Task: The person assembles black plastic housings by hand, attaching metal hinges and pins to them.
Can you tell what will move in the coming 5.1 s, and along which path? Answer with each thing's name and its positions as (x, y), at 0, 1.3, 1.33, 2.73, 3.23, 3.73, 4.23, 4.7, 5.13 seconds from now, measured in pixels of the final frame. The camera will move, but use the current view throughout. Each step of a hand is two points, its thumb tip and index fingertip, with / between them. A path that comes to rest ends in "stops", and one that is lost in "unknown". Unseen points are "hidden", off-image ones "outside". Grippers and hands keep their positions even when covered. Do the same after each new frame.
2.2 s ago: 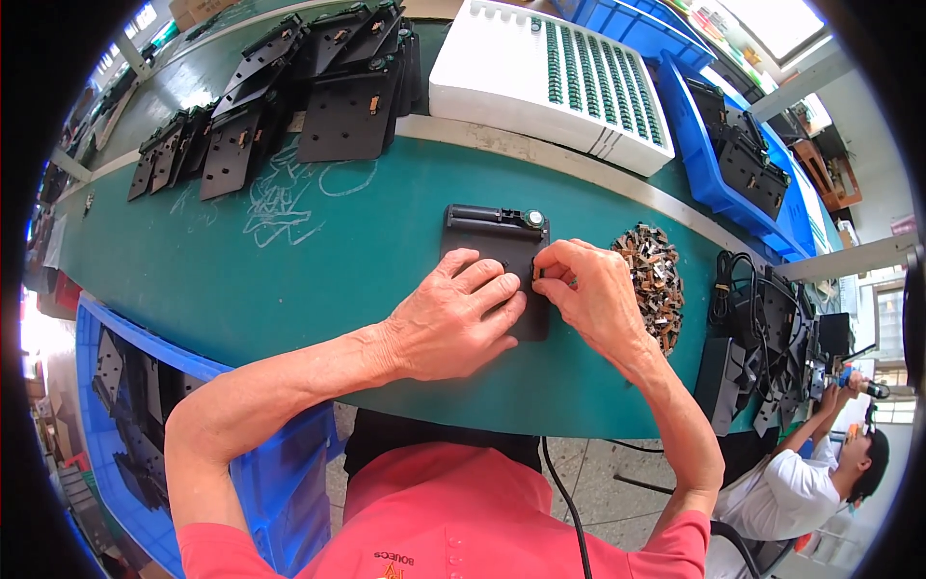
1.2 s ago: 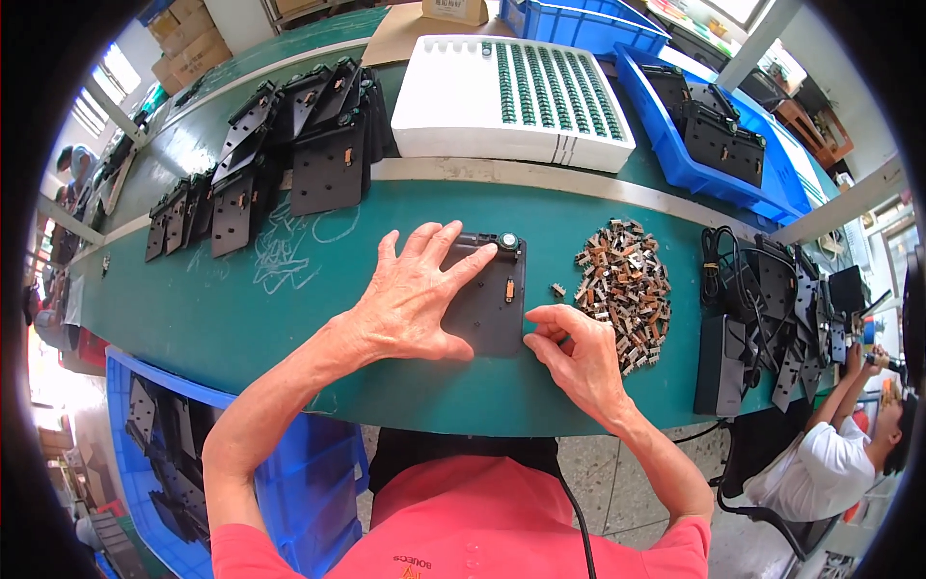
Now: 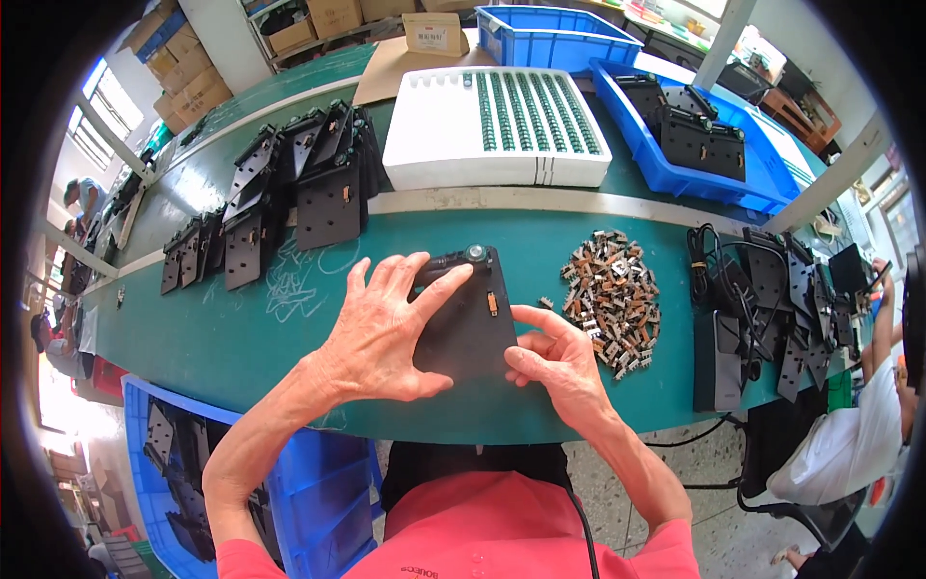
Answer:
black plastic housing plate: (463, 316) (616, 49) (620, 48) (681, 108) (689, 106) (681, 99) stops
left hand: (439, 381)/(458, 267) (598, 79)/(598, 12) (605, 77)/(605, 12) (668, 126)/(678, 84) (676, 123)/(684, 80) (594, 112)/(636, 62) (155, 430)/(114, 402) (211, 518)/(190, 524) (162, 457)/(166, 465)
right hand: (508, 352)/(508, 314) (664, 327)/(665, 312) (662, 330)/(663, 315) (629, 357)/(631, 339) (633, 355)/(641, 333) (663, 344)/(667, 327) (677, 312)/(683, 296) (676, 307)/(681, 292) (688, 311)/(689, 294)

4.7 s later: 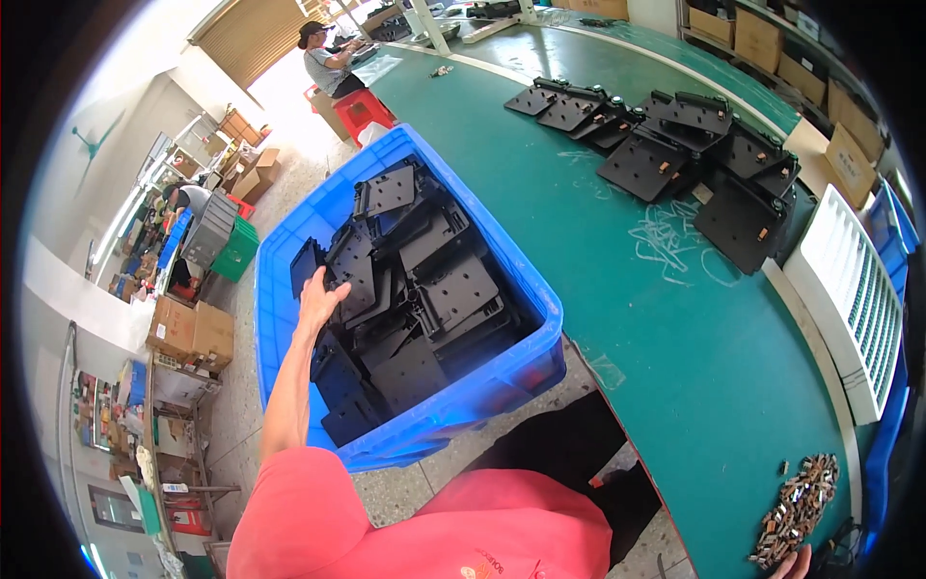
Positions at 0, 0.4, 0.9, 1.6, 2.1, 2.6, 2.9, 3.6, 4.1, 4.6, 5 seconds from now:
black plastic housing plate: hidden (361, 236) (513, 111) (731, 413) (728, 416) (730, 425) (732, 427) (734, 429) (727, 428) (722, 431) (721, 433)
small round green bubble level: hidden hidden hidden hidden hidden hidden hidden (866, 243) (822, 346) (774, 413) (779, 411)
left hand: (348, 284)/(321, 266) (359, 203)/(354, 211) (449, 83)/(464, 69) (751, 364)/(761, 370) (749, 404)/(768, 378) (744, 412)/(769, 388) (742, 416)/(766, 392) (742, 418)/(768, 394) (742, 412)/(766, 393) (739, 412)/(759, 395) (740, 413)/(757, 394)
right hand: (798, 552)/(807, 547) (794, 562)/(805, 553) (787, 555)/(800, 546) (784, 553)/(798, 545) (829, 516)/(841, 501) (876, 277)/(874, 269) (857, 250)/(856, 239) (864, 241)/(867, 239) (831, 346)/(828, 341) (776, 419)/(777, 411) (777, 421)/(780, 410)

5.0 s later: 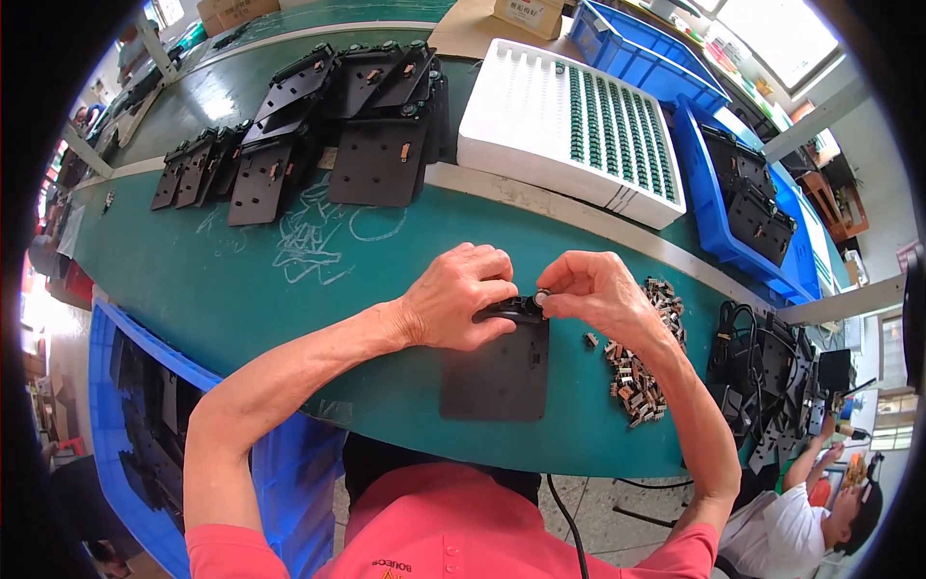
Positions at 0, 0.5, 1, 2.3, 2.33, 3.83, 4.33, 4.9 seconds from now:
right hand: (546, 309)/(544, 294) (548, 309)/(542, 290) (543, 313)/(546, 302) (538, 299)/(543, 302) (537, 299)/(542, 302) (541, 287)/(537, 291) (538, 294)/(533, 293) (550, 327)/(549, 302)

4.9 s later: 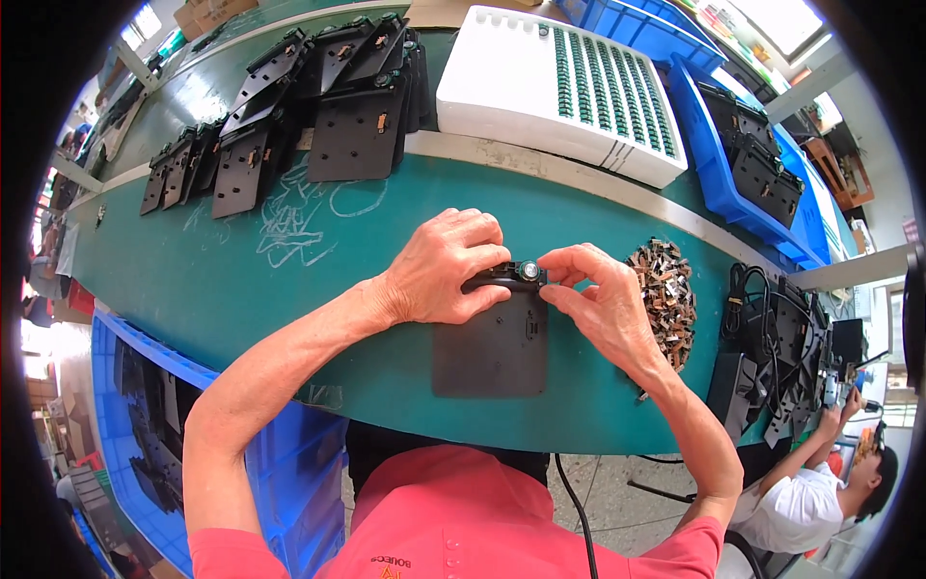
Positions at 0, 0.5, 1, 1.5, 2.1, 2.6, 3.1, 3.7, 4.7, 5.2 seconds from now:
right hand: (548, 295)/(544, 268) (550, 290)/(556, 268) (540, 279)/(545, 264) (566, 269)/(572, 240) (590, 308)/(581, 294) (551, 350)/(543, 321) (548, 346)/(541, 324) (564, 324)/(546, 318) (553, 324)/(550, 311) (563, 323)/(551, 317)

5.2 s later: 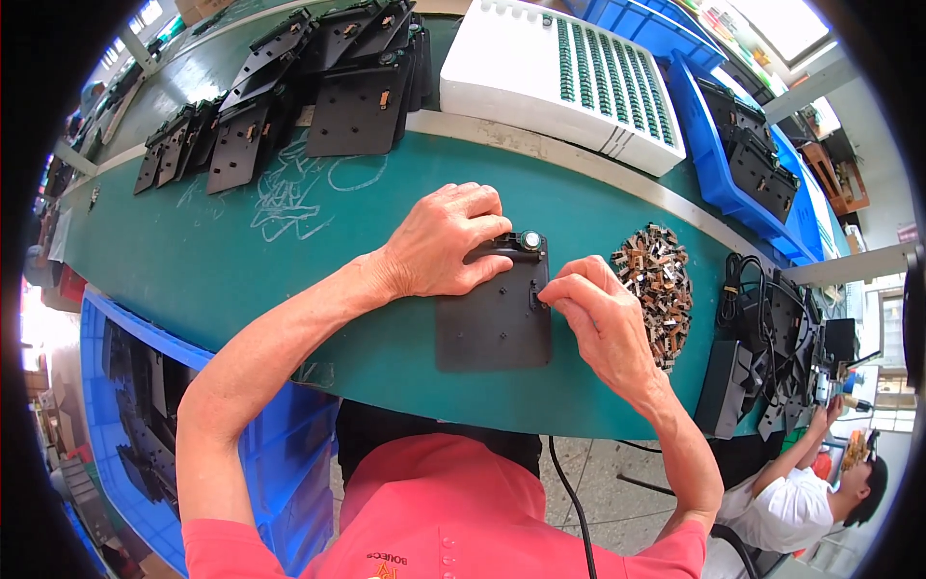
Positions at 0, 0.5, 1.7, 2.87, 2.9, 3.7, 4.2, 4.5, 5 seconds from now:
black plastic housing plate: (493, 304) (493, 305) (494, 304) (496, 305) (496, 305) (496, 300) (500, 289) (501, 288) (657, 279)
small round green bubble level: (531, 240) (532, 240) (534, 240) (533, 238) (533, 238) (530, 236) (523, 217) (525, 218) (679, 205)
small copper and silver metal clip: (543, 295) (552, 300) (542, 297) (538, 296) (538, 296) (538, 293) (538, 273) (539, 275) (686, 264)
left hand: (500, 266)/(503, 232) (499, 266)/(503, 232) (503, 266)/(504, 234) (507, 263)/(501, 230) (507, 263)/(501, 230) (504, 261)/(500, 228) (499, 246)/(491, 217) (500, 243)/(494, 216) (470, 200)/(475, 182)
right hand: (561, 303)/(550, 296) (569, 305)/(553, 293) (546, 313)/(542, 287) (548, 315)/(544, 289) (548, 315)/(544, 290) (545, 308)/(551, 290) (559, 315)/(564, 292) (566, 322)/(550, 304) (708, 315)/(691, 289)

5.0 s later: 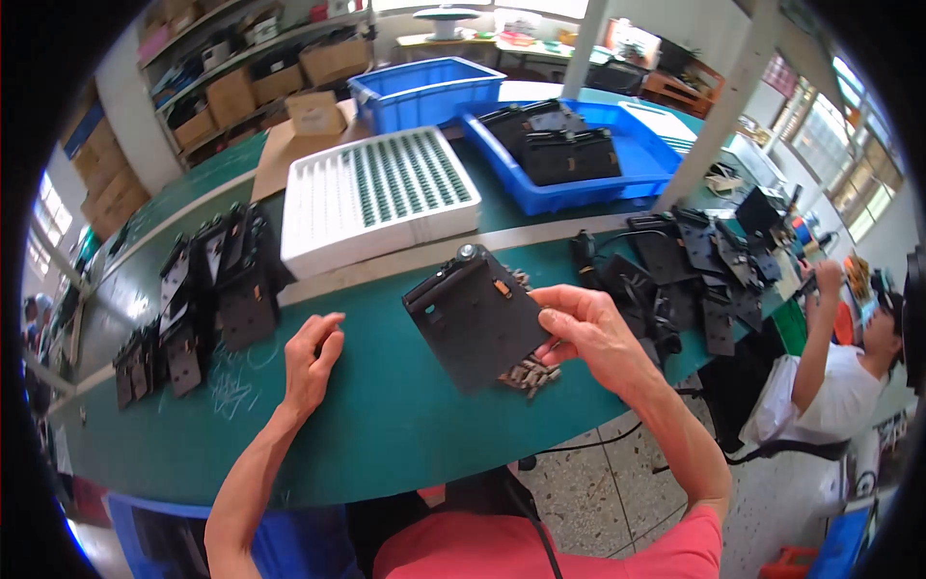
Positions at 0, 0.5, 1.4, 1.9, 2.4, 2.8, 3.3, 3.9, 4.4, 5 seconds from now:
black plastic housing plate: (477, 317) (606, 166) (587, 128) (580, 131) (569, 128) (569, 127) hidden hidden hidden hidden
black plastic housing plate: hidden hidden hidden hidden hidden hidden hidden hidden (172, 562) (99, 485)
small round green bubble level: (467, 252) (603, 123) hidden hidden hidden hidden hidden hidden hidden hidden
small copper and silver metal clip: (502, 288) (629, 153) hidden hidden hidden hidden hidden hidden hidden hidden
left hand: (342, 336)/(342, 321) (358, 355)/(351, 341) (354, 372)/(348, 353) (353, 374)/(348, 352) unknown
right hand: (542, 313)/(525, 302) (656, 174)/(645, 170) (617, 133)/(615, 134) (611, 131)/(610, 132) (606, 130)/(606, 133) (618, 122)/(622, 117) (397, 355)/(380, 344) (410, 442)/(398, 438) (409, 442)/(398, 438) (386, 446)/(378, 435)

